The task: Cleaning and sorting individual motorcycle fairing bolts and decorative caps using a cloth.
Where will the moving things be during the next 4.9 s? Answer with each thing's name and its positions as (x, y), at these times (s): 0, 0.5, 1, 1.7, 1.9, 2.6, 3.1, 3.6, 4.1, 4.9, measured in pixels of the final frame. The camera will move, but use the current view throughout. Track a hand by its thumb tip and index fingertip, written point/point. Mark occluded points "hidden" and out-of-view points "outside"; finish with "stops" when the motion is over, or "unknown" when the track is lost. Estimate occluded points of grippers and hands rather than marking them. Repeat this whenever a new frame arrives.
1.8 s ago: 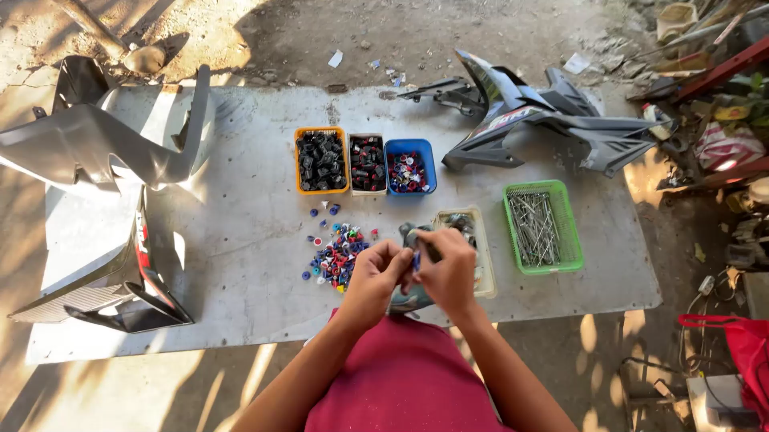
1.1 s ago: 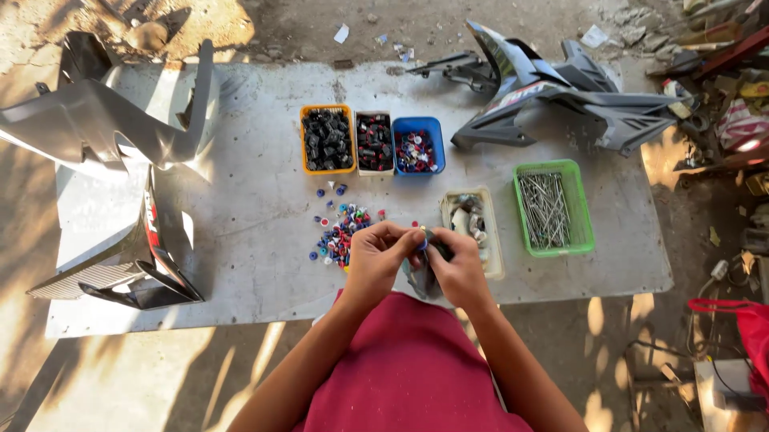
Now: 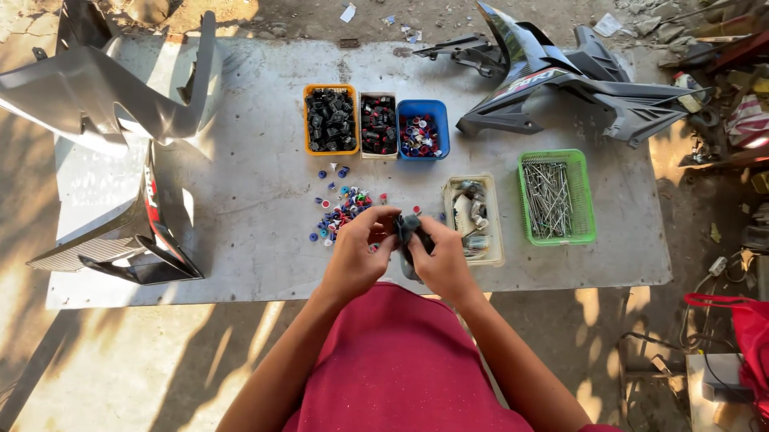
grey-green cloth: (412, 244) (410, 271) (413, 251) (401, 240) (395, 240) (400, 232) (372, 243) (399, 225) (393, 234) (380, 232)
red decorative bolt cap: hidden hidden hidden hidden hidden (368, 223) (377, 231) (394, 249) (381, 210) hidden
left hand: (396, 239)/(404, 212) (405, 244)/(407, 234) (398, 222)/(395, 217) (367, 215)/(364, 213) (360, 232)/(353, 222) (375, 223)/(372, 224) (370, 249)/(375, 241) (383, 229)/(393, 219) (373, 206)/(385, 214) (375, 233)/(361, 204)
right hand: (412, 235)/(399, 235) (414, 258)/(409, 255) (428, 233)/(426, 235) (413, 213)/(407, 213) (398, 218)/(398, 229) (402, 229)/(406, 220) (384, 253)/(375, 239) (415, 214)/(409, 200) (387, 221)/(385, 222) (387, 220)/(378, 223)

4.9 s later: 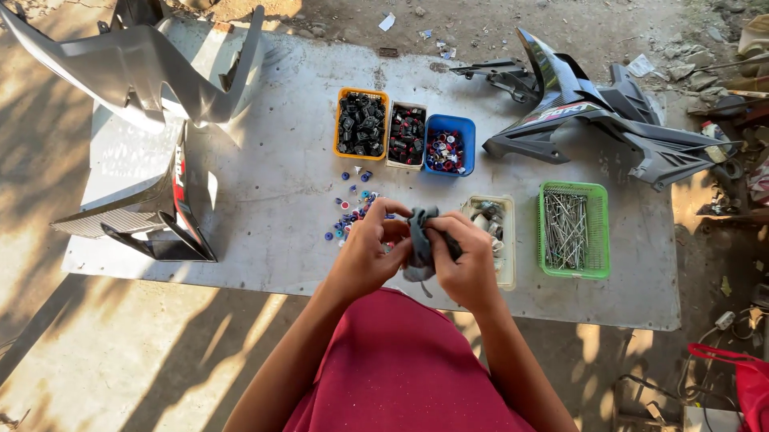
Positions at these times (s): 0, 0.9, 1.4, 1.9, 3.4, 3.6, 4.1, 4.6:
grey-green cloth: (423, 241) (409, 256) (405, 247) (424, 244) (389, 282) (411, 271) (415, 295) (422, 258)
red decorative bolt cap: hidden (411, 218) (436, 229) hidden hidden hidden hidden hidden
green decorative bolt cap: (407, 243) (407, 243) (407, 243) (407, 243) hidden (381, 280) (425, 266) hidden
left hand: (416, 241)/(406, 211) (409, 221)/(418, 223) (437, 233)/(437, 231) (418, 201)/(411, 195) (377, 292)/(395, 262) (382, 288)/(389, 261) (435, 266)/(439, 254) (412, 249)/(411, 257)
right hand: (432, 230)/(423, 232) (425, 243)/(419, 240) (436, 233)/(425, 249) (439, 239)/(445, 230) (394, 281)/(388, 281) (413, 271)/(408, 269) (435, 268)/(417, 266) (423, 249)/(423, 254)

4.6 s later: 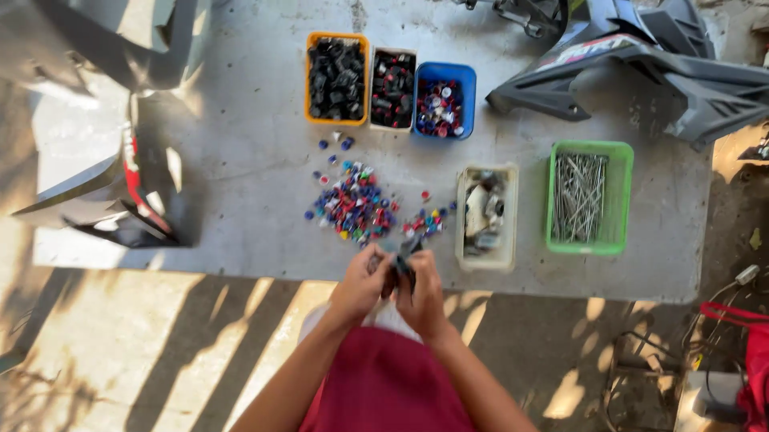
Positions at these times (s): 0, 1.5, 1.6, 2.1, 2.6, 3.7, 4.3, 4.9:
grey-green cloth: (400, 270) (387, 192) (384, 196) (388, 232) (391, 307) (418, 281) (453, 309) (475, 296)
silver-white decorative bolt cap: hidden hidden hidden hidden hidden (421, 291) (447, 272) (463, 276)
left hand: (390, 255)/(389, 264) (374, 199)/(379, 183) (373, 213)/(378, 197) (377, 247)/(381, 224) (382, 325)/(398, 310) (412, 295)/(424, 296) (444, 281)/(447, 278) (462, 286)/(464, 269)
right hand: (399, 266)/(399, 271) (385, 200)/(388, 192) (382, 212)/(380, 204) (388, 244)/(388, 233) (398, 323)/(397, 329) (426, 297)/(435, 316) (452, 294)/(449, 293) (474, 286)/(470, 286)

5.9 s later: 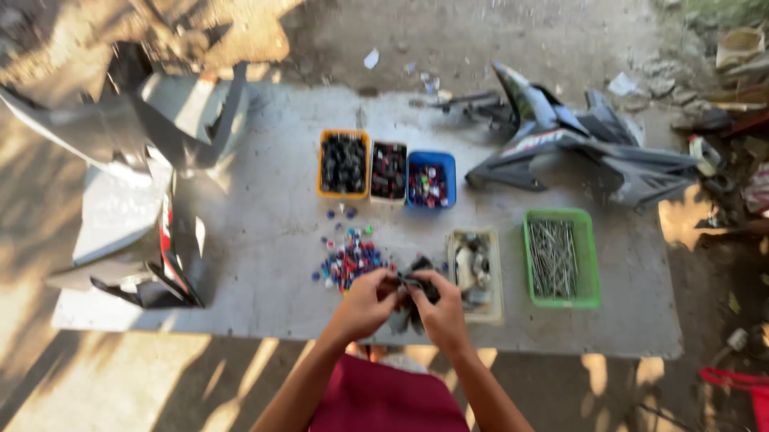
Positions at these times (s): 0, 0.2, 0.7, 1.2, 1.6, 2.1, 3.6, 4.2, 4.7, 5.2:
grey-green cloth: (412, 296) (411, 295) (422, 276) (424, 261) (408, 285) (432, 275) (444, 265) (437, 259) (437, 262) (432, 262)
silver-white decorative bolt cap: (396, 270) (390, 265) (413, 252) (418, 236) (402, 244) (415, 244) (427, 237) (421, 234) (418, 236) (413, 237)
left hand: (400, 295)/(403, 287) (391, 271)/(395, 257) (410, 261)/(412, 255) (416, 244)/(418, 243) (400, 249)/(397, 251) (415, 252)/(413, 255) (427, 246)/(428, 240) (421, 242)/(422, 236) (419, 247)/(419, 241) (413, 244)/(414, 238)
right hand: (411, 287)/(407, 280) (414, 279)/(412, 266) (421, 260)/(417, 255) (427, 246)/(422, 242) (408, 252)/(393, 248) (426, 250)/(422, 257) (440, 240)/(432, 243) (434, 235)/(427, 240) (432, 239)/(425, 243) (427, 235)/(421, 241)

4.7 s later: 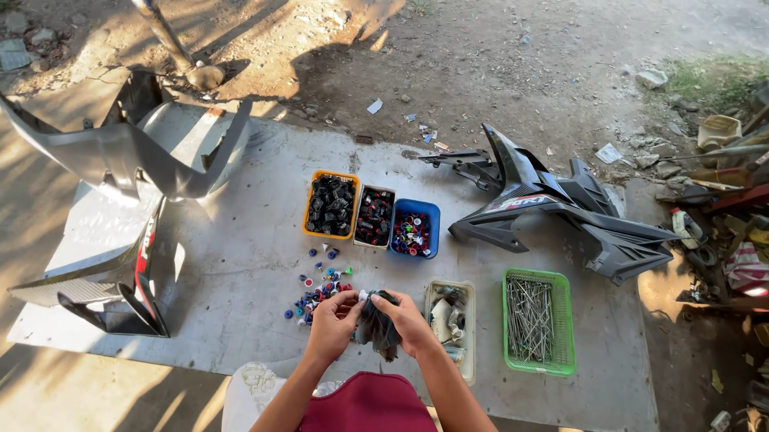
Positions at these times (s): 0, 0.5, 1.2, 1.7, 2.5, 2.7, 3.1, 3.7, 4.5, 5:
grey-green cloth: (379, 324) (373, 324) (368, 309) (375, 329) (341, 308) (333, 341) (338, 337) (351, 334) (380, 315) (365, 307)
silver-white decorative bolt cap: (363, 295) (357, 296) (358, 300) (369, 304) (347, 308) (342, 309) (342, 329) (347, 322) (383, 274) hidden
left hand: (361, 306)/(364, 299) (355, 303)/(358, 296) (357, 306)/(361, 305) (366, 313)/(368, 307) (347, 313)/(346, 320) (341, 307)/(341, 315) (340, 328)/(341, 332) (339, 321)/(345, 317) (383, 275)/(381, 272) (343, 286)/(343, 284)
right hand: (376, 299)/(370, 303) (370, 295)/(365, 300) (370, 302)/(369, 299) (382, 300)/(376, 296) (346, 298)/(346, 311) (339, 298)/(349, 303) (338, 322)/(345, 315) (348, 322)/(351, 317) (391, 299)/(398, 296) (384, 292)/(390, 299)

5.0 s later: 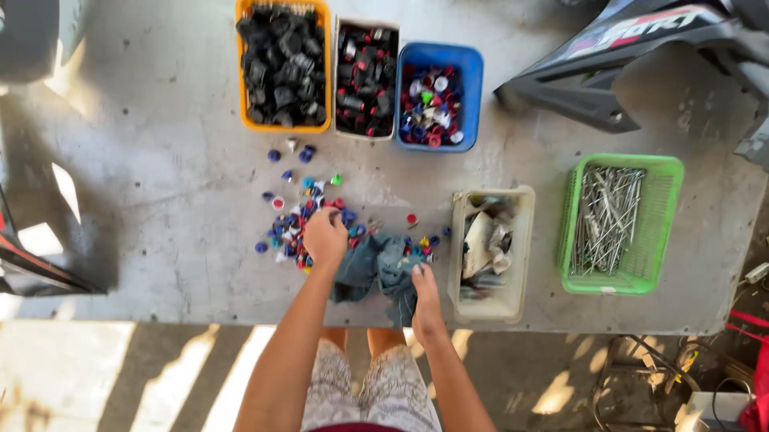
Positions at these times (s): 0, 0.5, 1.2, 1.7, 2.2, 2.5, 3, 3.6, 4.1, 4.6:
grey-green cloth: (380, 274) (375, 269) (353, 322) (344, 390) (332, 406) (334, 412) (329, 417) (351, 425) outside outside
dark blue decorative bolt cap: hidden hidden hidden hidden hidden hidden hidden (324, 424) outside outside
left hand: (342, 214)/(341, 209) (360, 211)/(359, 211) (343, 334)/(339, 306) (319, 392)/(334, 359) (302, 411)/(311, 360) (298, 420)/(310, 362) (306, 411)/(303, 392) (324, 404)/(324, 414) (413, 430)/(411, 431) outside
right hand: (410, 258)/(416, 250) (384, 285)/(395, 261) (345, 363)/(341, 352) (338, 401)/(333, 391) (328, 417)/(315, 401) (327, 419)/(315, 403) outside/(326, 405) (350, 424)/(353, 396) outside/(459, 427) outside

